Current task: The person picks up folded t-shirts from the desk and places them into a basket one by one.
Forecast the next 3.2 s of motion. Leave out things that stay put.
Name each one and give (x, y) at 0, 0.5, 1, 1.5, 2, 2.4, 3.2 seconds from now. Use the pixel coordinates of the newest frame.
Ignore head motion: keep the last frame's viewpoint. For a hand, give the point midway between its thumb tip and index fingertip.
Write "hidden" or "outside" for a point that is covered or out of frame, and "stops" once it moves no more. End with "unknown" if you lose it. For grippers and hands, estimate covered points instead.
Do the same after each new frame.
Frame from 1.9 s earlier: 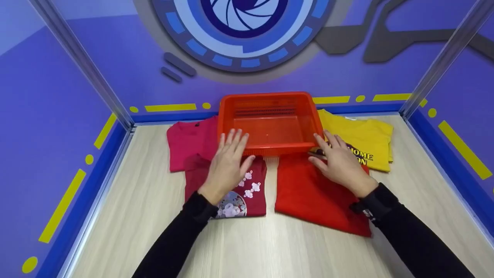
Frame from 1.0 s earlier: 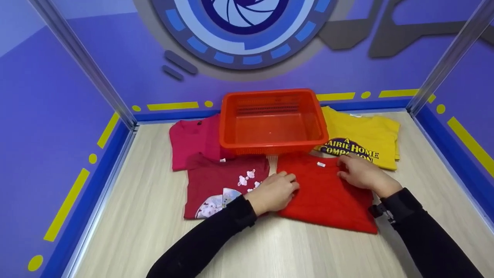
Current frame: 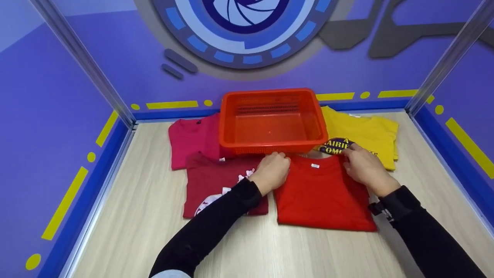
folded bright red t-shirt: (323, 192) (322, 192) (322, 194) (321, 192) (319, 174) (312, 148) (281, 133)
left hand: (288, 171) (290, 170) (293, 174) (296, 170) (294, 157) (288, 138) (254, 117)
right hand: (345, 163) (342, 165) (344, 166) (345, 164) (353, 146) (357, 130) (330, 109)

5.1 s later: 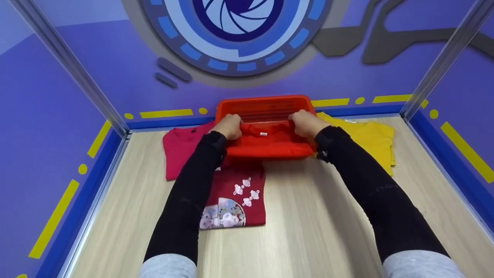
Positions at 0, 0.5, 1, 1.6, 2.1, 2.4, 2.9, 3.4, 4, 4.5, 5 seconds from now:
folded maroon t-shirt with floral print: (230, 195) (230, 195) (230, 195) (230, 195) (230, 195) (230, 195) (230, 195) (230, 195) (223, 195) (234, 197) (259, 195)
left hand: (242, 135) (244, 131) (246, 125) (248, 133) (255, 143) (261, 148) (262, 149) (253, 164) (210, 185) (221, 187) (244, 188)
right hand: (296, 131) (294, 128) (294, 123) (292, 127) (288, 142) (283, 148) (280, 149) (259, 174) (249, 188) (260, 188) (282, 187)

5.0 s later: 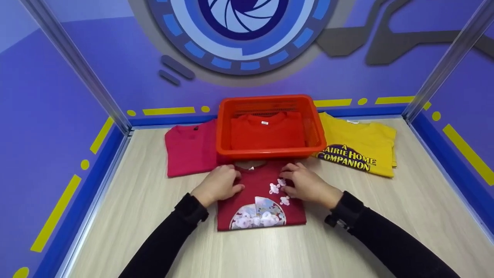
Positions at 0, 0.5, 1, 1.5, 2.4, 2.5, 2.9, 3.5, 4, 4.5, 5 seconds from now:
folded maroon t-shirt with floral print: (260, 194) (281, 192) (282, 192) (282, 192) (282, 192) (283, 192) (283, 194) (280, 179) (274, 142) (271, 139) (270, 139)
left hand: (245, 186) (261, 192) (252, 175) (255, 178) (257, 178) (257, 178) (259, 179) (256, 165) (249, 133) (247, 125) (247, 130)
right hand: (283, 186) (304, 184) (308, 168) (308, 171) (308, 172) (308, 173) (307, 173) (311, 156) (312, 122) (300, 114) (295, 127)

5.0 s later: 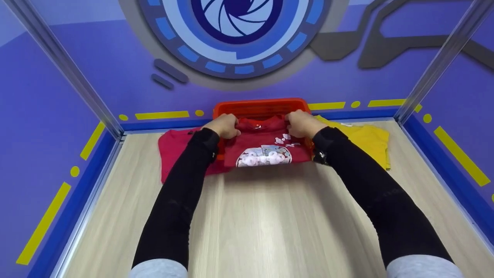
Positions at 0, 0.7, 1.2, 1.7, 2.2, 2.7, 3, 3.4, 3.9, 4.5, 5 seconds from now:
folded maroon t-shirt with floral print: (266, 143) (263, 137) stops
folded yellow t-shirt with lettering: (363, 141) (363, 141) (363, 141) (363, 141) (363, 141) (363, 141) (363, 141) (363, 141) (363, 141) (350, 152) (351, 178)
left hand: (242, 134) (239, 132) (242, 125) (245, 125) (255, 151) (267, 153) (272, 156) (277, 174) (269, 191) (269, 191) (290, 189)
right hand: (290, 130) (289, 126) (290, 122) (290, 121) (283, 152) (278, 155) (276, 153) (280, 172) (332, 153) (362, 151) (363, 167)

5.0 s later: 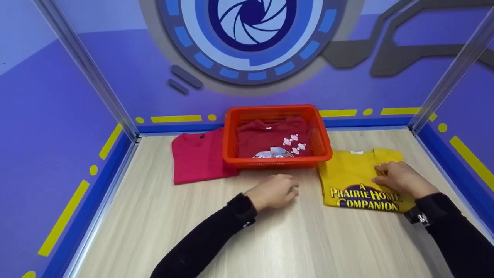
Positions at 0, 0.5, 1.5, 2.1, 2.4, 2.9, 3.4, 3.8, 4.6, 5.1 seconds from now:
folded yellow t-shirt with lettering: (362, 180) (361, 193) (316, 206) (300, 205) (297, 204) (297, 202) (297, 204) (297, 199) (290, 161) (283, 151)
left hand: (300, 195) (336, 201) (290, 208) (265, 194) (257, 185) (261, 183) (264, 183) (264, 178) (254, 156) (245, 134)
right hand: (375, 176) (373, 194) (329, 206) (311, 190) (323, 176) (317, 178) (319, 175) (325, 170) (331, 150) (324, 127)

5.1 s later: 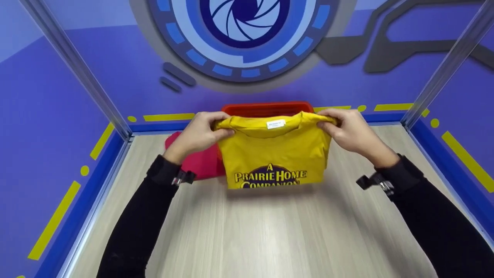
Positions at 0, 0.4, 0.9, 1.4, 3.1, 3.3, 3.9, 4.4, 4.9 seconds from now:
folded yellow t-shirt with lettering: (275, 151) (273, 142) (271, 137) (270, 141) (267, 136) stops
left hand: (239, 133) (241, 119) (239, 113) (240, 124) (248, 142) (254, 141) (259, 157) (258, 159) (220, 170)
right hand: (318, 124) (310, 111) (309, 108) (302, 120) (292, 141) (289, 138) (291, 158) (286, 155) (306, 187)

